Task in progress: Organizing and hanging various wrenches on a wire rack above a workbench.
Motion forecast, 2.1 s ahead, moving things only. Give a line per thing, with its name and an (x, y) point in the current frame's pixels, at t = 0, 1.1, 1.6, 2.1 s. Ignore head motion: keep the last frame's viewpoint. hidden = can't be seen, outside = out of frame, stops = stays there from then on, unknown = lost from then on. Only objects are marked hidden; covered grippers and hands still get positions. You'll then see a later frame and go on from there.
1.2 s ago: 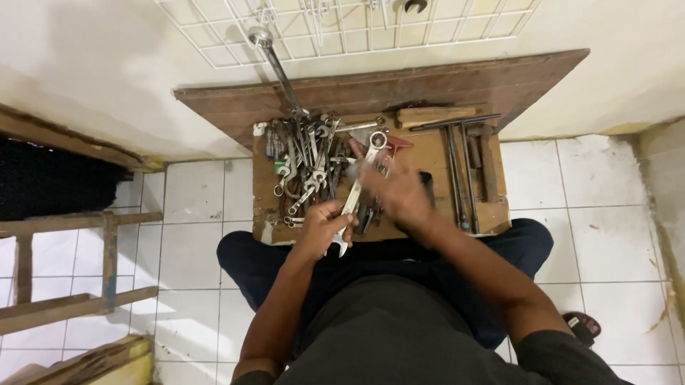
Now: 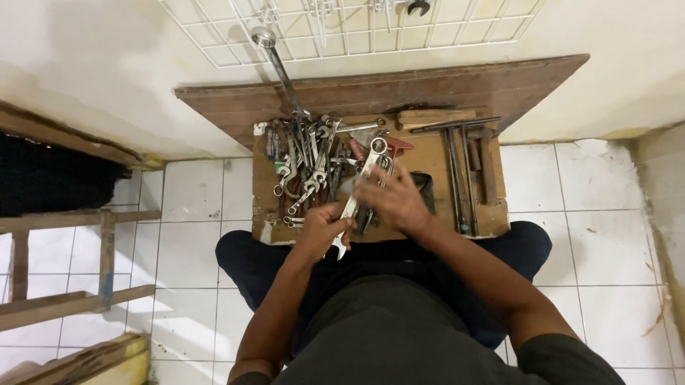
small gray scouring pad: (349, 187) (349, 182) (356, 168) (344, 197)

